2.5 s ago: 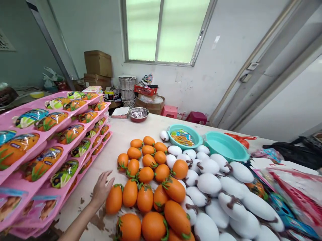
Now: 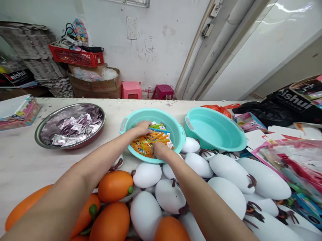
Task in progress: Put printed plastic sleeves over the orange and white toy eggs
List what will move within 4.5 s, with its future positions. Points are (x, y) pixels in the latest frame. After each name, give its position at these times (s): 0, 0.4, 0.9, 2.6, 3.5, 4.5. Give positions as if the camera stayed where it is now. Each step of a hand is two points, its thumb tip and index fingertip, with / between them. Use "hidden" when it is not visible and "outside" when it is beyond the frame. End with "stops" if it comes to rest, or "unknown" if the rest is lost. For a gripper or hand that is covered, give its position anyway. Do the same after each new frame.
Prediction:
stack of mostly orange printed sleeves: (150, 142) (150, 144) (149, 143) (5, 190) outside hidden
small bunch of green and orange sleeves: hidden hidden hidden (150, 143) (161, 165) hidden
left hand: (153, 132)/(151, 126) (148, 146)/(150, 143) (148, 138)/(150, 136) (14, 186)/(11, 180) outside unknown

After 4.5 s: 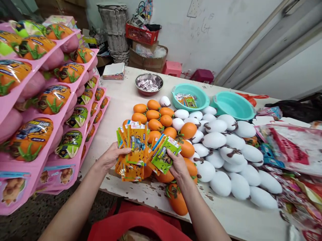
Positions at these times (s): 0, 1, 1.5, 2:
stack of mostly orange printed sleeves: (133, 151) (124, 173) (103, 191) (115, 176)
left hand: (133, 150)/(135, 143) (122, 170)/(118, 158) (103, 186)/(103, 180) (117, 171)/(116, 167)
right hand: (167, 149)/(168, 145) (124, 168)/(129, 162) (114, 181)/(117, 172) (147, 197)/(145, 195)

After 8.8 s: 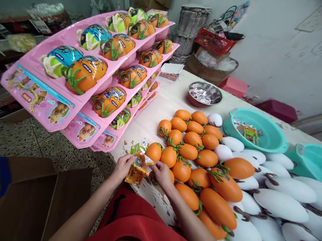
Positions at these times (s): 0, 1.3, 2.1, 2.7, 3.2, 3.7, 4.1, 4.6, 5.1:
orange printed sleeve: (141, 163) (142, 143) (165, 164) (165, 192) (161, 137) (165, 120) stops
orange toy egg: (165, 128) (161, 130) (166, 173) (164, 193) (161, 142) (165, 122) stops
green printed sleeve: hidden hidden hidden hidden hidden (143, 153) (139, 153) (136, 155) (134, 158)
left hand: (136, 157)/(136, 163) (141, 138)/(141, 137) (164, 156)/(162, 148) (167, 199)/(170, 189) (164, 141)/(164, 138) (161, 121)/(157, 121) (136, 154)/(134, 157) (130, 152)/(129, 155) (130, 153)/(130, 158)
right hand: (150, 163)/(150, 169) (162, 133)/(163, 128) (173, 192)/(169, 165) (175, 202)/(166, 189) (184, 159)/(178, 152) (177, 160)/(174, 158) (172, 166)/(170, 163) (161, 168)/(160, 164) (139, 162)/(138, 159)

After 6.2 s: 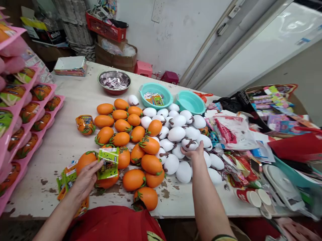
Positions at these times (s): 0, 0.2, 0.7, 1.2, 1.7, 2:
green printed sleeve: (108, 163) (104, 161) (91, 179) (81, 187) (89, 196) (86, 188)
white toy egg: (190, 144) (191, 145) (107, 185) (75, 208) (82, 204) (78, 195)
left hand: (105, 162)/(105, 158) (101, 159)/(103, 157) (99, 166)/(105, 167) (84, 193)/(95, 177) (89, 214)/(103, 190) (86, 200)/(99, 181)
right hand: (198, 132)/(189, 137) (194, 137)/(190, 140) (118, 186)/(114, 170) (100, 192)/(97, 180) (100, 205)/(102, 195) (98, 192)/(99, 183)

